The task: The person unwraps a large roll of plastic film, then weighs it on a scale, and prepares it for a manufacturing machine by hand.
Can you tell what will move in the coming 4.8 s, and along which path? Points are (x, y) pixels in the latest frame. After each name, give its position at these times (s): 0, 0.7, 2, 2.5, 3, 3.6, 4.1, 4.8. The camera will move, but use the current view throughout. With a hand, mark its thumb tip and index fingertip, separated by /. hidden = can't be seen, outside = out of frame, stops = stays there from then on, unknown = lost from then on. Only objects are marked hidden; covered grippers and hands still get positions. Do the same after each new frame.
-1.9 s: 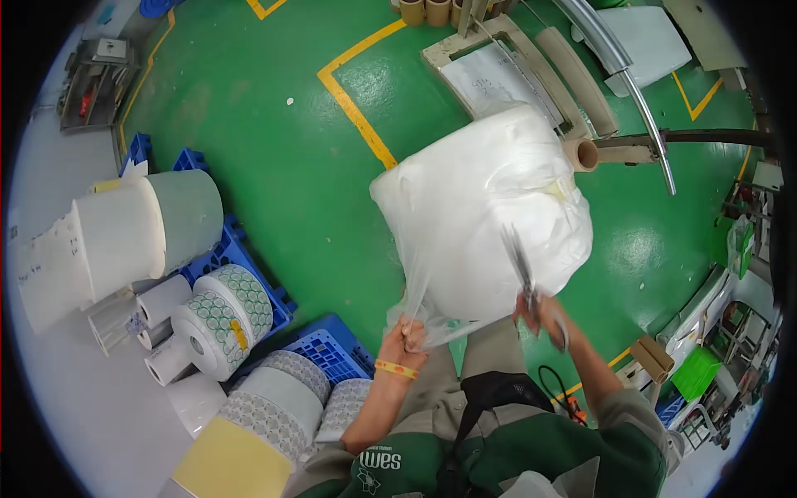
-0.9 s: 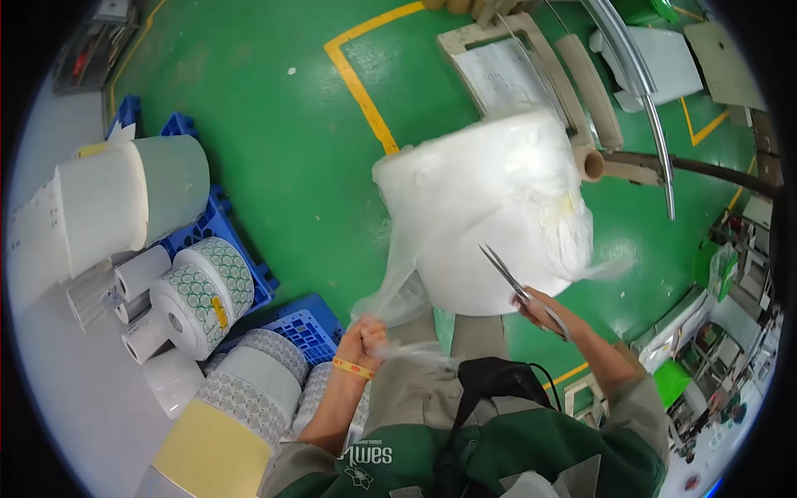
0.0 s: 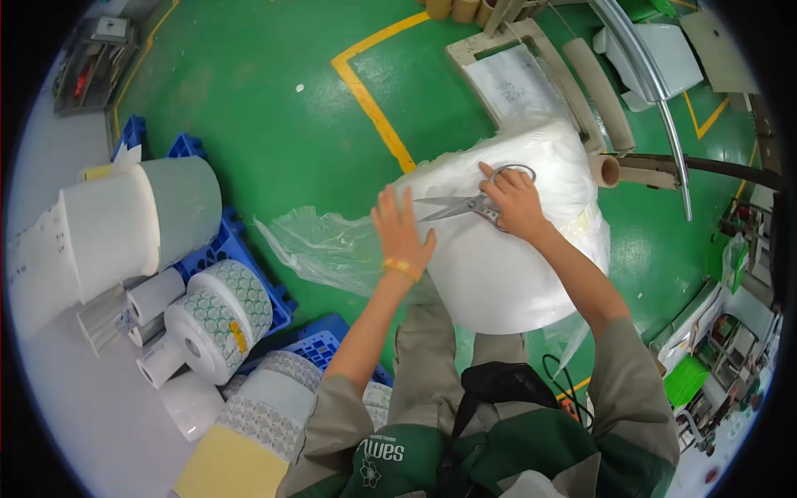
large white film roll: (504, 234) (504, 234) (504, 234) (504, 234) (504, 234) (504, 234) (499, 229) (462, 235)
clear plastic wrapping: (417, 205) (453, 176) (550, 170) (476, 129) (440, 106) (543, 125) (624, 209) (616, 253)
large metal scissors: (477, 203) (458, 180) (677, 136) (459, 125) (549, 42) (598, 206) (664, 242) (681, 300)
left hand: (427, 227)/(406, 190) (388, 196)/(396, 187) (465, 148)/(459, 135) (435, 107)/(437, 107) (290, 173)/(291, 173) (416, 149)/(407, 126) (491, 174)/(484, 153) (389, 219)/(383, 201)
right hand: (495, 203)/(488, 188) (477, 171)/(464, 165) (659, 105)/(665, 105) (470, 97)/(447, 144) (547, 26)/(540, 49) (581, 209)/(604, 213) (660, 258)/(668, 251) (671, 310)/(680, 308)

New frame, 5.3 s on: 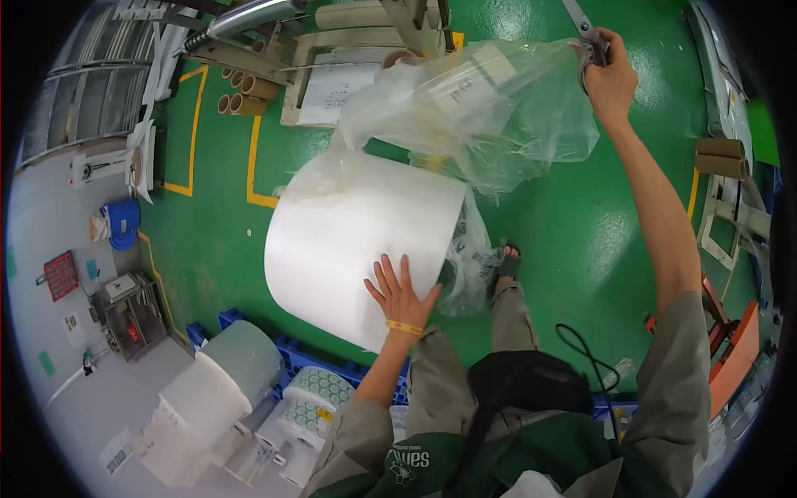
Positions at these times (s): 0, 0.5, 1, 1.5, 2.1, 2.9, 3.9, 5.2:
large white film roll: (361, 247) (370, 252) (367, 270) (354, 278) (352, 290) (322, 310) (257, 287) (257, 287)
clear plastic wrapping: (473, 112) (436, 172) stops
large metal scissors: (588, 35) (591, 123) (597, 247) (572, 195) (598, 184) (549, 174) (481, 16) (317, 8)
steel roller shaft with spring: (259, 15) (259, 15) (259, 15) (259, 15) (259, 15) (259, 15) (259, 15) (312, 52)
left hand: (431, 290)/(397, 261) (419, 333)/(389, 298) (391, 370)/(373, 339) (383, 354)/(361, 332) (402, 341)/(378, 318) (400, 354)/(363, 337) (330, 284)/(319, 284) (181, 65)/(186, 56)
right hand: (587, 53)/(594, 33) (592, 137)/(598, 126) (598, 262)/(604, 252) (575, 212)/(581, 201) (610, 199)/(611, 183) (564, 189)/(562, 165) (493, 36)/(510, 24) outside/(339, 2)

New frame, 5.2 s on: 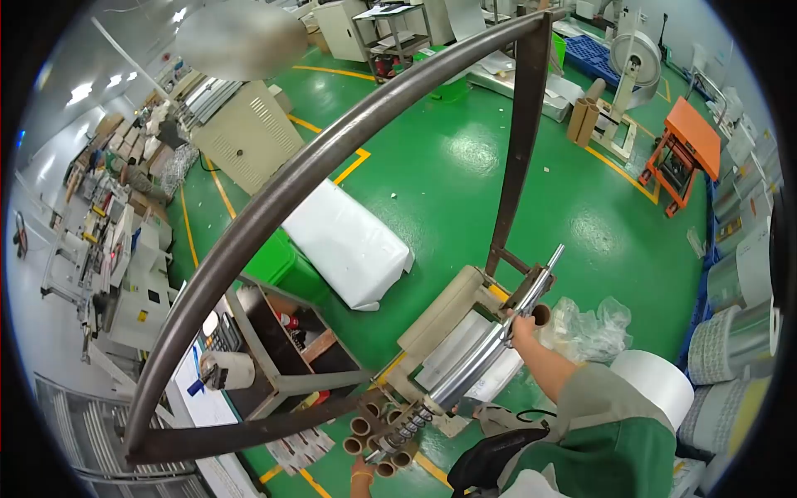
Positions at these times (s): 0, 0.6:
large metal scissors: (513, 326) (542, 363)
steel roller shaft with spring: (473, 366) (492, 408)
left hand: (377, 464)/(364, 457) outside
right hand: (509, 313)/(519, 311) (536, 356)/(540, 356)

